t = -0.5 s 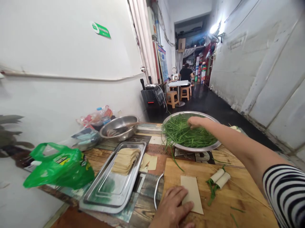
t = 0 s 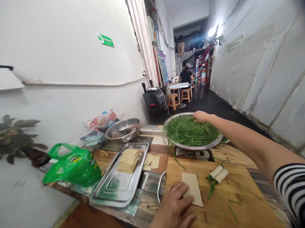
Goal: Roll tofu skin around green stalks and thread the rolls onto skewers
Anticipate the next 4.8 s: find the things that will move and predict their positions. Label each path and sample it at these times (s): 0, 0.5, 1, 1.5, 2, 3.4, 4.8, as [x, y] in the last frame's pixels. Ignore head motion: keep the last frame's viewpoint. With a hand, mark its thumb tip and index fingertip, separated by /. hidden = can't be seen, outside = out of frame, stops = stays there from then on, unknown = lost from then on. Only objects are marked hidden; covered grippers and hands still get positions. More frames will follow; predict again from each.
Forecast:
bunch of green stalks: hidden hidden hidden hidden hidden [194, 127] [197, 110]
left hand: [194, 219]/[195, 199] [195, 219]/[197, 200] [194, 218]/[196, 200] [195, 217]/[196, 199] [187, 150]/[190, 141] [194, 126]/[193, 128] [198, 108]/[197, 101]
right hand: [195, 124]/[196, 123] [192, 133]/[192, 130] [193, 133]/[193, 130] [194, 130]/[194, 126] [197, 126]/[196, 126] [197, 126]/[197, 128] [194, 110]/[195, 111]

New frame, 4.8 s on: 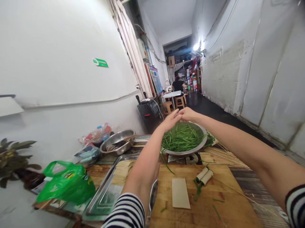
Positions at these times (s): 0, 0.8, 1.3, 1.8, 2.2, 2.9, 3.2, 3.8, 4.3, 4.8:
tofu skin sheet: [181, 193] [181, 193] [181, 193] [181, 193] [181, 193] [181, 193] [181, 193] [179, 190] [179, 188] [179, 186]
bunch of green stalks: [181, 118] [178, 123] [177, 136] [173, 140] [175, 131] [175, 165] [168, 189] [181, 193] [182, 196] [181, 193]
left hand: [181, 116]/[181, 110] [182, 125]/[178, 127] [185, 132]/[182, 136] [176, 133]/[176, 137] [172, 122]/[177, 124] [183, 155]/[185, 152] [181, 178]/[188, 172] [179, 195]/[182, 193] [181, 210]/[183, 200] [180, 198]/[181, 197]
right hand: [178, 118]/[179, 119] [180, 124]/[178, 122] [187, 133]/[185, 135] [185, 129]/[188, 132] [180, 129]/[179, 134] [177, 158]/[173, 151] [176, 178]/[175, 179] [185, 195]/[183, 200] [185, 210]/[186, 205] [184, 194]/[185, 199]

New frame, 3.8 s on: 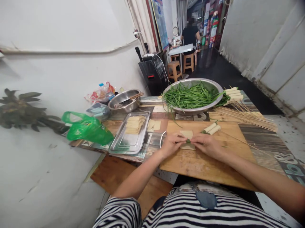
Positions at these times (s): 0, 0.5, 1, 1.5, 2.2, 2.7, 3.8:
tofu skin sheet: [187, 139] [187, 138] [187, 137] [186, 138] [184, 136] [184, 135] [183, 134]
left hand: [187, 142]/[189, 141] [188, 151]/[189, 146] [188, 144]/[188, 144] [184, 141]/[189, 143] [186, 145]/[186, 142] [185, 141]/[183, 145] [184, 139]/[185, 140]
right hand: [192, 142]/[190, 146] [191, 152]/[191, 149] [191, 142]/[191, 145] [192, 140]/[192, 145] [188, 142]/[189, 145] [186, 142]/[187, 143] [185, 141]/[186, 142]

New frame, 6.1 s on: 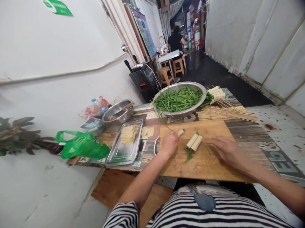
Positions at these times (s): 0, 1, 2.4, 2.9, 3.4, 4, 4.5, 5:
tofu skin sheet: [180, 133] [180, 133] hidden [207, 125] stops
bunch of green stalks: [183, 130] [184, 130] hidden [200, 130] stops
skewer with tofu rolls: [195, 142] [190, 142] [215, 121] hidden hidden hidden [213, 127] [213, 127]
small stack of tofu skin sheets: hidden hidden hidden hidden [129, 131] [131, 128] [133, 117] [180, 130]
right hand: [211, 144]/[210, 148] [205, 144]/[206, 151] [225, 133]/[219, 135] unknown

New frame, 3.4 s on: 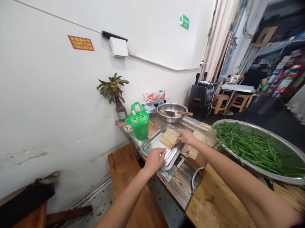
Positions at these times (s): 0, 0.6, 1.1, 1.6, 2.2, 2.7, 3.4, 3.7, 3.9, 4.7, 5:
small stack of tofu skin sheets: [172, 136] [174, 133] [191, 130] [253, 195] [222, 177] [227, 180] stops
tofu skin sheet: hidden hidden hidden hidden hidden [223, 174] outside outside outside outside outside
left hand: [165, 152]/[168, 152] [163, 166]/[167, 162] [170, 172]/[175, 169] [201, 196]/[207, 195] [201, 193]/[207, 191] [215, 187]/[220, 186] outside outside outside outside outside
right hand: [178, 139]/[176, 130] [179, 131]/[179, 131] [199, 129]/[201, 129] [248, 178]/[254, 181] [219, 190]/[217, 187] [225, 184]/[221, 187] outside outside outside [261, 154]/[258, 151] [252, 150]/[251, 150]

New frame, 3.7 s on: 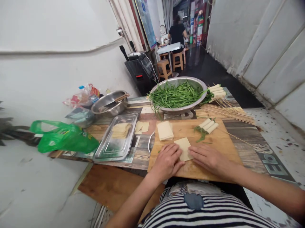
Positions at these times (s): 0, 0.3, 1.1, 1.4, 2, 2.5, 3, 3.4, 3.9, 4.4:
bunch of green stalks: hidden hidden hidden hidden hidden [174, 76] [175, 71] [179, 71] [179, 76] [177, 81]
left hand: [185, 163]/[184, 152] [184, 163]/[186, 158] [174, 158]/[181, 155] [177, 160]/[179, 154] [173, 159]/[179, 155] [168, 81]/[169, 75] [171, 67]/[175, 70] [177, 71]/[181, 72] [180, 77]/[179, 79] [181, 78]/[180, 83]
right hand: [195, 158]/[189, 155] [194, 161]/[189, 161] [187, 96]/[186, 95] [184, 96]/[183, 96] unknown

